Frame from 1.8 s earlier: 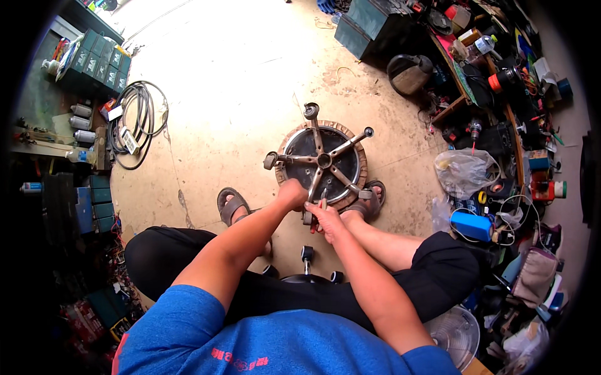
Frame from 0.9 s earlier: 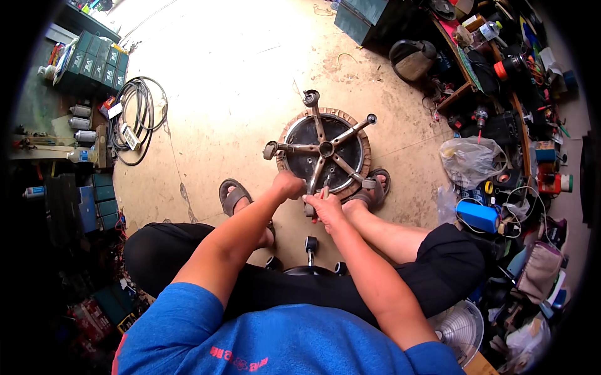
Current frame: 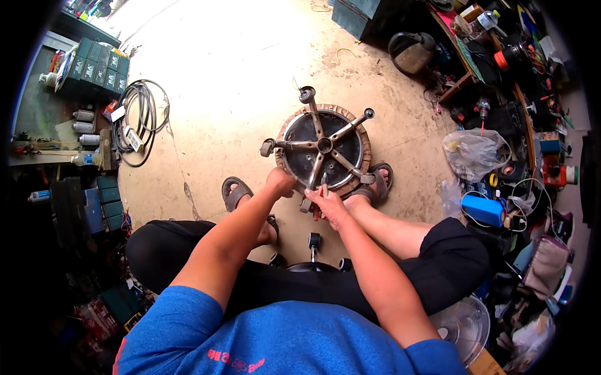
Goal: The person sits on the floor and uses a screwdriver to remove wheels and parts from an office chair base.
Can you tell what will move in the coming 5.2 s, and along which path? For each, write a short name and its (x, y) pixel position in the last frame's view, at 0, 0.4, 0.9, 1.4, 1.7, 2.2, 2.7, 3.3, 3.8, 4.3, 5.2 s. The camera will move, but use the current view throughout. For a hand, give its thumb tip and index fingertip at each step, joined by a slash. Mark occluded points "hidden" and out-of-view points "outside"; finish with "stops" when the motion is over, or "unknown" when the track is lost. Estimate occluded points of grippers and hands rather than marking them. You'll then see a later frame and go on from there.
red-handled pliers: (324, 192) (322, 190) (323, 190) (323, 184) (323, 194) (318, 190) (317, 186) (317, 187) (321, 188) (331, 178) (320, 174)
small metal wrench: (299, 191) (300, 187) (304, 184) (305, 192) (301, 189) (304, 186) (301, 186) (306, 186) (310, 187) (293, 189) hidden
left hand: (293, 189)/(291, 184) (290, 188)/(288, 184) (297, 181)/(295, 182) (297, 183)/(295, 187) (292, 184)/(293, 186) (297, 183)/(298, 185) (295, 179)/(290, 184) (311, 186)/(310, 203) (313, 187)/(318, 203) (291, 184)/(296, 195) (292, 162)/(298, 163)
right hand: (308, 192)/(312, 199) (305, 191)/(310, 197) (306, 190)/(310, 197) (323, 195)/(321, 196) (327, 205)/(325, 208) (322, 196)/(320, 199) (315, 195)/(316, 198) (312, 193)/(318, 201) (313, 194)/(320, 198) (325, 181)/(327, 182) (324, 181)/(328, 175)

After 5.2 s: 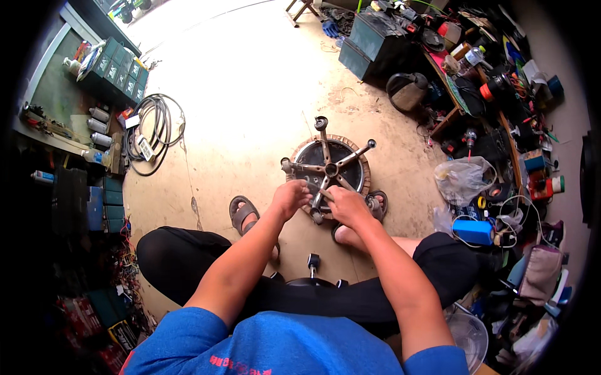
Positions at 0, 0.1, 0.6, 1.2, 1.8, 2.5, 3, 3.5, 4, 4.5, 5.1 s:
round stool with five-leg caster base: (331, 171) (331, 171) (330, 173) (321, 168) (315, 169) stops
red-handled pliers: (326, 194) (322, 197) (349, 196) (362, 197) (321, 221) (312, 220) stops
left hand: (300, 184)/(306, 185) (300, 181)/(308, 182) (310, 190)/(309, 196) (293, 191)/(292, 203) (299, 188)/(298, 199) (293, 196)/(297, 198) (312, 207)/(297, 213) (312, 215)/(296, 213) (311, 216)/(301, 209) stops
right hand: (329, 199)/(332, 195) (328, 200)/(330, 197) (357, 206)/(359, 204) (353, 200)/(351, 204) (316, 223)/(316, 225) (312, 226)/(307, 229) (308, 220)/(305, 226) (305, 214)/(303, 227) (305, 216)/(308, 228) (306, 218)/(301, 224) (305, 217)/(302, 224)

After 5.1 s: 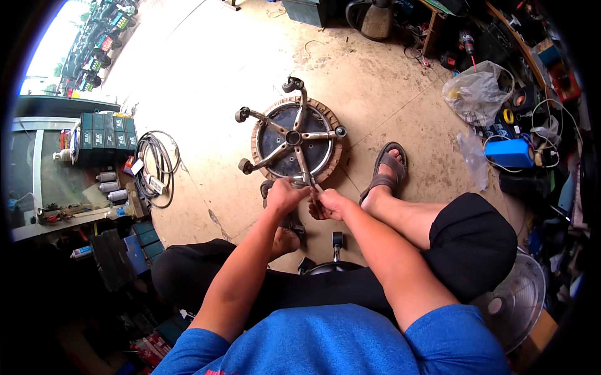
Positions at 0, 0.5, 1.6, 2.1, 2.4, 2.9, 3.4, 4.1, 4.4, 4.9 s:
red-handled pliers: (316, 195) (317, 192) (323, 188) (322, 189) (324, 185) (339, 167) (325, 191) (322, 180) (316, 175) (321, 174)
left hand: (309, 190)/(298, 187) (308, 193)/(302, 191) (311, 192)/(304, 187) (313, 190)/(302, 190) (313, 189)/(304, 188) (310, 188)/(299, 186) (312, 188)/(302, 186) (315, 188)/(303, 187) (316, 187)/(303, 187) (291, 171)/(291, 177)
right hand: (310, 193)/(309, 201) (310, 196)/(311, 202) (321, 192)/(327, 197) (313, 195)/(321, 201) (322, 191)/(324, 195) (342, 181)/(346, 181) (322, 197)/(324, 205) (318, 186)/(326, 196) (322, 183)/(327, 181) (326, 183)/(334, 180)

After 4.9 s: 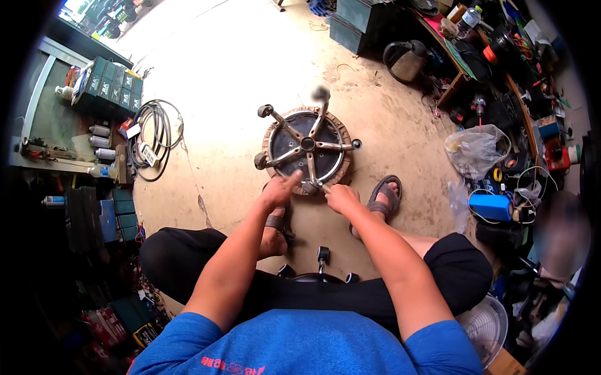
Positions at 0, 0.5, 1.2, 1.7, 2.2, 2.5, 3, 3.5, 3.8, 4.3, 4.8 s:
right hand: (329, 198)/(335, 197) (331, 196)/(333, 197) (329, 196)/(330, 202) (324, 197)/(325, 203) (326, 191)/(330, 192) (312, 184)/(322, 182) (309, 191)/(324, 187) (308, 188)/(323, 184) (308, 190)/(324, 186) stops

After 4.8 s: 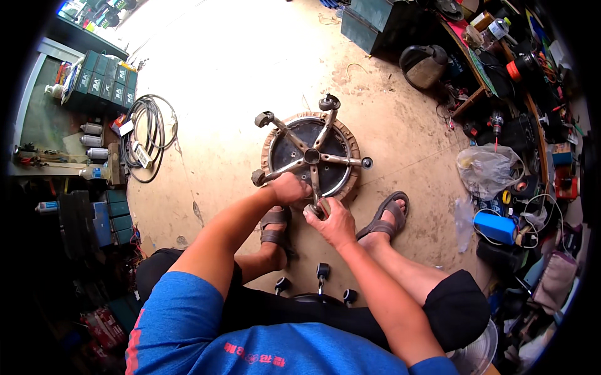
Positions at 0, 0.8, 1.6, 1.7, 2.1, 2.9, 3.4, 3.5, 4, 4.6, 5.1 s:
left hand: (301, 195)/(300, 191) (298, 202)/(293, 201) (300, 198)/(299, 194) (299, 197)/(297, 194) (299, 199)/(294, 199) (301, 200)/(299, 196) (300, 199)/(296, 196) (298, 198)/(294, 196) (299, 201)/(295, 199) (303, 200)/(299, 199) (298, 195)/(294, 192)
right hand: (308, 214)/(325, 202) (307, 214)/(323, 204) (303, 216)/(322, 204) (303, 216)/(322, 203) (312, 209)/(323, 206) (317, 196)/(315, 203) (316, 201)/(317, 206) stops

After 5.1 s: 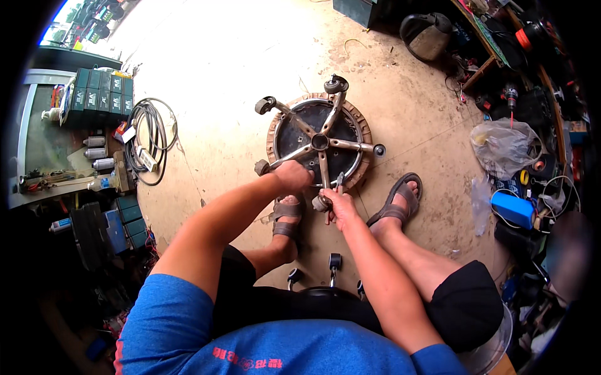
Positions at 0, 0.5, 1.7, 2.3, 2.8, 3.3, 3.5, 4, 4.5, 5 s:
red-handled pliers: (339, 189) (340, 188) (339, 187) (338, 187) (339, 186) (338, 184) (337, 185) (364, 174) (400, 140) (345, 189)
left hand: (305, 184)/(301, 181) (319, 192)/(310, 190) (308, 188)/(302, 188) (307, 188)/(303, 187) (307, 180)/(307, 189) (311, 158)/(311, 167) (313, 162)/(313, 170) (340, 166)/(326, 175) (314, 210)/(322, 199) (264, 173)/(261, 172)
right hand: (323, 190)/(327, 195) (325, 189)/(326, 194) (326, 189)/(323, 195) (325, 188)/(323, 196) (325, 186)/(326, 194) (323, 185)/(322, 193) (326, 185)/(323, 196) (359, 176)/(354, 176) (390, 142)/(383, 145) (336, 192)/(335, 190)

